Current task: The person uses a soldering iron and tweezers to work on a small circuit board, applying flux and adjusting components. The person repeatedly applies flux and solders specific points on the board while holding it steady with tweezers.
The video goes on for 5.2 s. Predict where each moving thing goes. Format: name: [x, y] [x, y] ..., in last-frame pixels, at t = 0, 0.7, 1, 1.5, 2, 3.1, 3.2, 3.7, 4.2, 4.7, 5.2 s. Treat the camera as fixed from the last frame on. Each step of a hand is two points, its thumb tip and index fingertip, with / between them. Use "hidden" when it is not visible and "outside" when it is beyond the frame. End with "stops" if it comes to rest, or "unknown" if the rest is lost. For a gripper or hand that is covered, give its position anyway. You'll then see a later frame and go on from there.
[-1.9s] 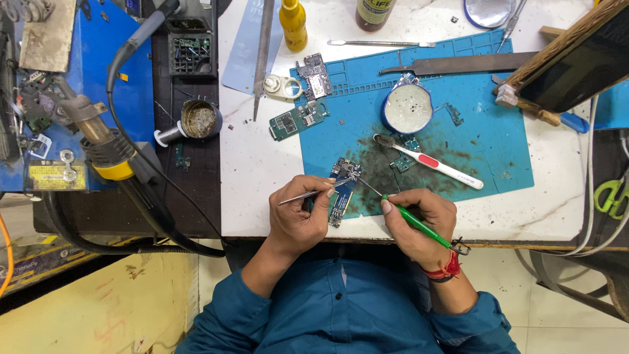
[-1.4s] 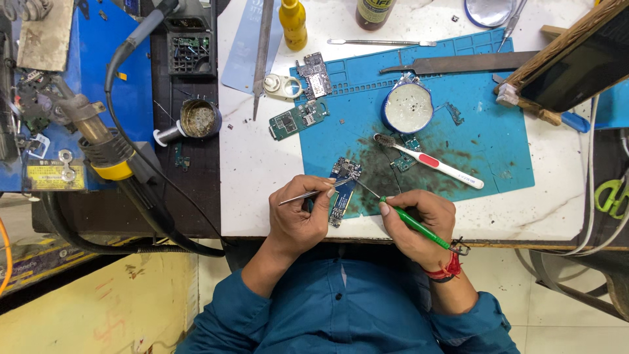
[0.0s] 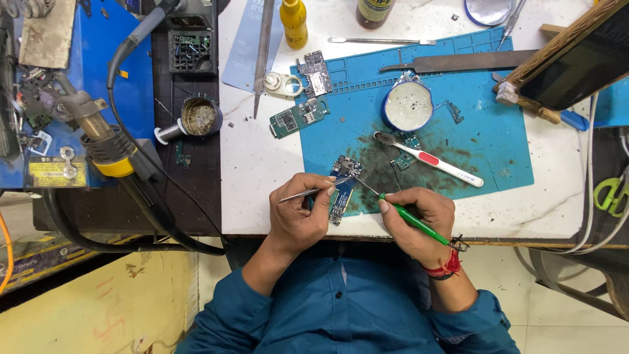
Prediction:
green soldering iron: [404, 213] [417, 210] [377, 211] [367, 198] [413, 209] [389, 240] stops
metal tweezers: [313, 191] [292, 185] [264, 179] [253, 184] [283, 203] [302, 202] stops
blue L-shaped circuit board: [343, 188] [343, 188] [345, 194] [337, 184] [335, 176] stops
left hand: [331, 186]/[327, 186] [309, 181]/[304, 179] [271, 173]/[266, 172] [261, 178]/[254, 176] [302, 197]/[299, 187] [319, 197]/[317, 194] stops
right hand: [385, 201]/[389, 197] [393, 199]/[392, 186] [367, 219]/[359, 187] [339, 201]/[352, 169] [404, 215]/[416, 189] [372, 225]/[383, 224] stops

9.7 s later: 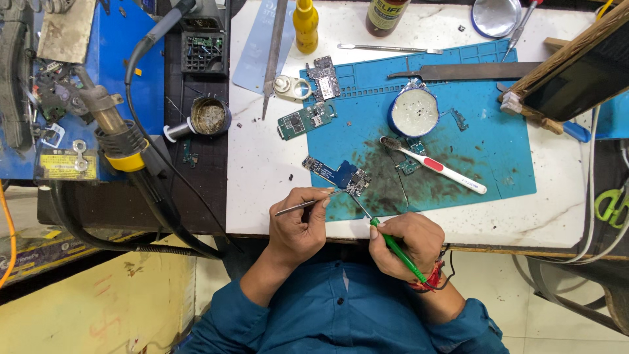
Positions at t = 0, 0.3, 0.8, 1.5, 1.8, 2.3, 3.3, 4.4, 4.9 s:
green soldering iron: [389, 240] [390, 241] [392, 241] [392, 243] [392, 243] [392, 242] [374, 206] [401, 222] [381, 208]
metal tweezers: [310, 203] [310, 202] [310, 202] [309, 203] [309, 203] [309, 202] [270, 222] [300, 189] [298, 186]
blue L-shaped circuit board: [339, 175] [339, 175] [339, 175] [339, 175] [339, 175] [339, 175] [327, 185] [343, 187] [343, 187]
left hand: [326, 198]/[324, 194] [326, 198]/[324, 194] [326, 198]/[323, 193] [326, 198]/[324, 193] [326, 197]/[323, 193] [326, 198]/[323, 194] [289, 216]/[283, 210] [317, 185]/[315, 177] [313, 181]/[311, 178]
right hand: [376, 226]/[384, 226] [376, 227]/[384, 228] [377, 227]/[386, 227] [378, 227]/[386, 229] [378, 228]/[386, 230] [378, 228]/[385, 231] [359, 203]/[357, 182] [381, 215]/[385, 194] [363, 218]/[380, 185]

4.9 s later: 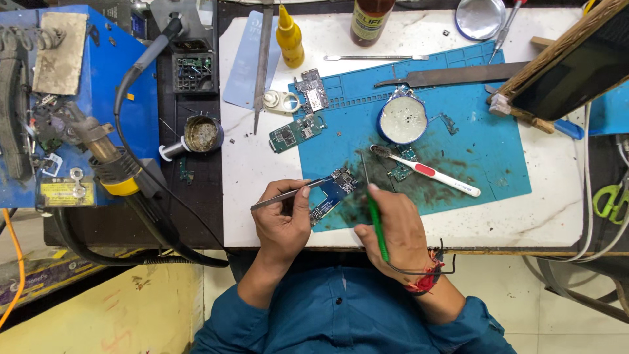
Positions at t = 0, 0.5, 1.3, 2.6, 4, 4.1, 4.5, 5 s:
green soldering iron: [374, 211] [383, 235] [382, 233] [385, 234] [381, 238] [382, 237] [382, 237] [389, 242]
metal tweezers: [292, 193] [304, 200] [302, 201] [303, 202] stops
left hand: [306, 188]/[304, 185] [319, 197]/[317, 192] stops
right hand: [358, 222]/[371, 189] [370, 225]/[378, 220] [368, 223]/[376, 218] [372, 223]/[380, 221] [368, 226]/[375, 222] [368, 227]/[376, 222] [367, 227]/[375, 223] [376, 231]/[384, 226]

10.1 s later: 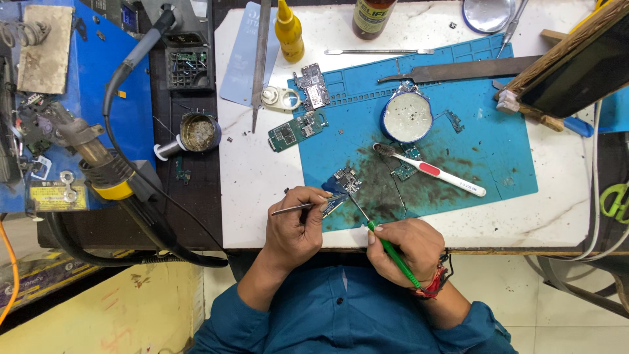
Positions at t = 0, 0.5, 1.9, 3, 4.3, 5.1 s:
green soldering iron: [386, 245] [387, 243] [389, 246] [389, 246] [400, 243] [395, 225]
metal tweezers: [309, 205] [310, 206] [311, 205] [311, 205] [302, 195] [282, 223]
blue L-shaped circuit board: [337, 191] [337, 191] [337, 191] [337, 191] [337, 191] [350, 211]
left hand: [323, 200]/[319, 199] [324, 200]/[320, 199] [324, 201]/[320, 199] [325, 201]/[321, 199] [315, 194]/[315, 186] [316, 215]/[313, 205]
right hand: [373, 231]/[380, 229] [373, 230]/[379, 228] [378, 230]/[383, 230] [376, 231]/[383, 231] [386, 229]/[390, 223] [371, 223]/[376, 196]

